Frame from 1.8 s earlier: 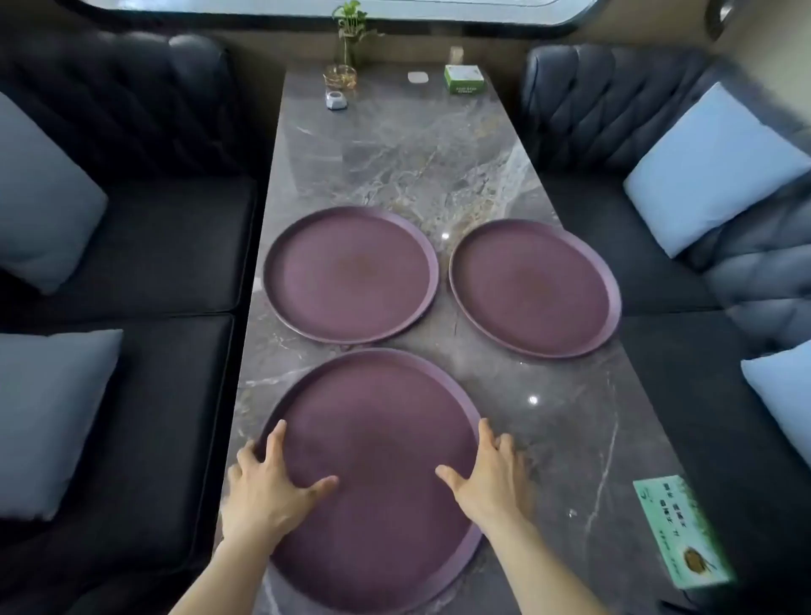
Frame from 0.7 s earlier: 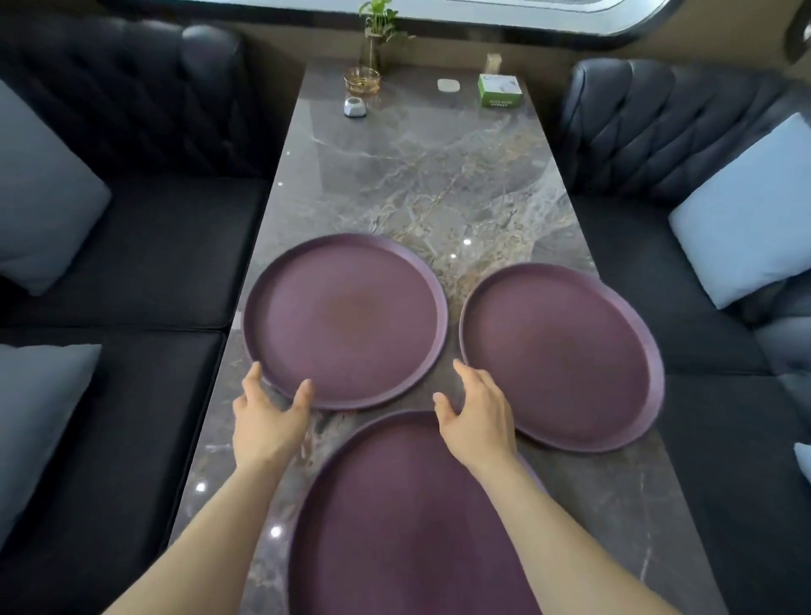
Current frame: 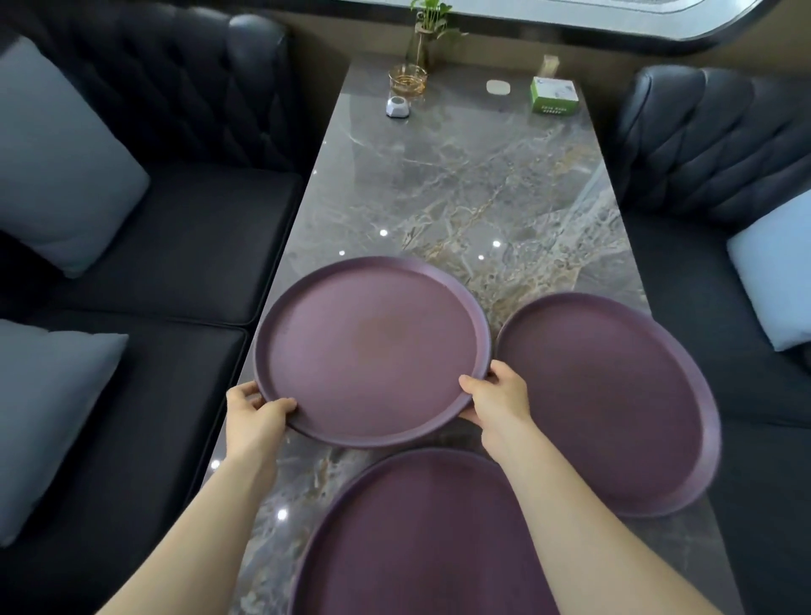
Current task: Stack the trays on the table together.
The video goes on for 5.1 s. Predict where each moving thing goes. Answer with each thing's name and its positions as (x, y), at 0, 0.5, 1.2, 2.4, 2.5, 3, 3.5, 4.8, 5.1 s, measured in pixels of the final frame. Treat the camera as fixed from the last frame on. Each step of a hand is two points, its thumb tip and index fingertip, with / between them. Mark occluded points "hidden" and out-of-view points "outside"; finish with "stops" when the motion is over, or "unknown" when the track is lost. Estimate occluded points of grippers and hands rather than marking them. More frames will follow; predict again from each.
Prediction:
round purple tray: (373, 351) (408, 499) outside outside (435, 612) (424, 576) (424, 576) (424, 576) hidden
round purple tray: (607, 403) (607, 403) (607, 403) (607, 403) (607, 403) (607, 403) (607, 403) (489, 568) outside
left hand: (290, 404)/(267, 388) (297, 447)/(276, 438) (302, 594)/(284, 604) outside/(362, 542) outside/(387, 551) outside/(403, 552) (510, 411)/(478, 397) (359, 507)/(343, 493) (300, 599)/(292, 595)
right hand: (463, 384)/(467, 371) (535, 526)/(524, 515) outside outside outside outside (727, 481)/(739, 476) (634, 576)/(640, 548) outside

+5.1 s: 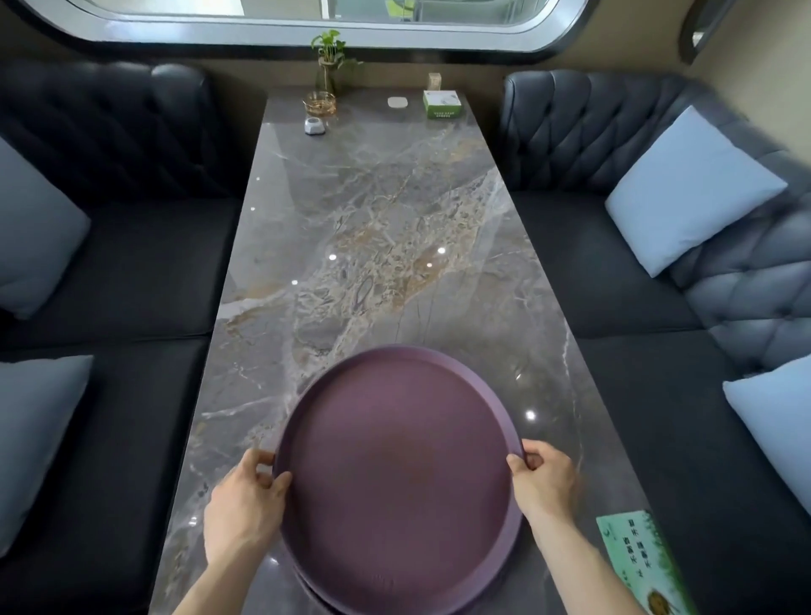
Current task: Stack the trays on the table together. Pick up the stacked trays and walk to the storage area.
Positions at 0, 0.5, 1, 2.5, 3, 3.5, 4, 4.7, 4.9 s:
round purple tray: (399, 479) (401, 497) (400, 482) (410, 435) (426, 308) (418, 182) (498, 238) hidden hidden
left hand: (285, 473)/(277, 469) (294, 492)/(283, 485) (293, 480)/(280, 469) (329, 429)/(295, 429) (318, 283)/(269, 245) (234, 125)/(162, 63) (273, 143)/(229, 65) unknown
right hand: (510, 457)/(512, 446) (513, 478)/(514, 460) (509, 459)/(516, 440) (496, 399)/(509, 394) (555, 261)/(558, 240) (635, 115)/(629, 81) outside unknown

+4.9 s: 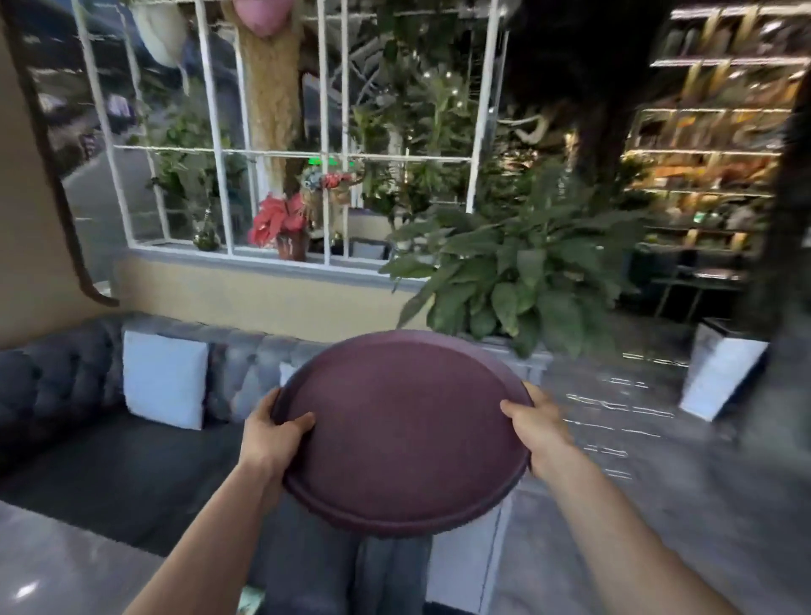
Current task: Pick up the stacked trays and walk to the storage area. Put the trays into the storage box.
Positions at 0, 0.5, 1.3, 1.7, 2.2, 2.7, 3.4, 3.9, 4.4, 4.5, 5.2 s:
round purple tray: (402, 431) (753, 512) outside hidden hidden hidden hidden hidden hidden hidden hidden
left hand: (313, 417)/(282, 389) (640, 453)/(622, 419) outside outside unknown
right hand: (510, 409)/(507, 386) outside unknown

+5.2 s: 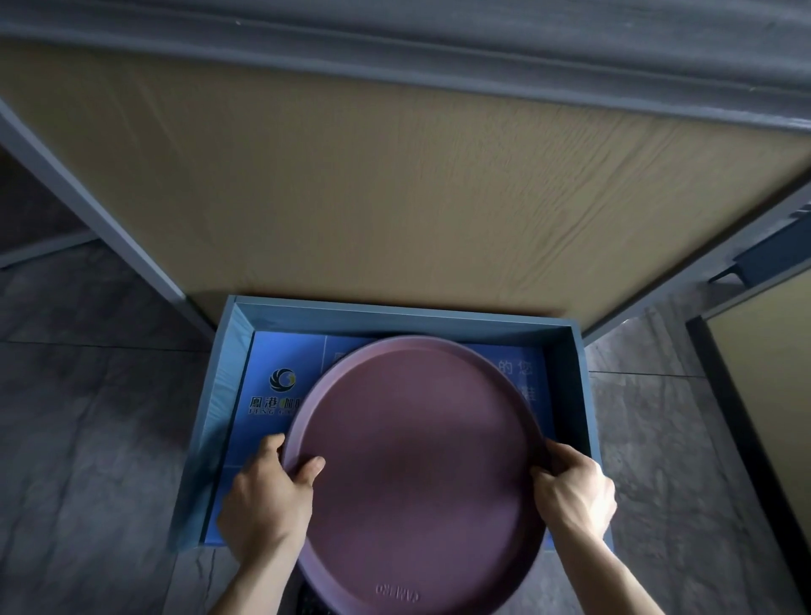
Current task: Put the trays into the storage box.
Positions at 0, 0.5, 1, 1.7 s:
left hand: (324, 458)/(283, 441) (329, 464)/(288, 461) (383, 503)/(339, 420) (424, 530)/(384, 427)
right hand: (538, 472)/(544, 436) (543, 483)/(549, 431) (468, 484)/(503, 423) (433, 534)/(471, 431)

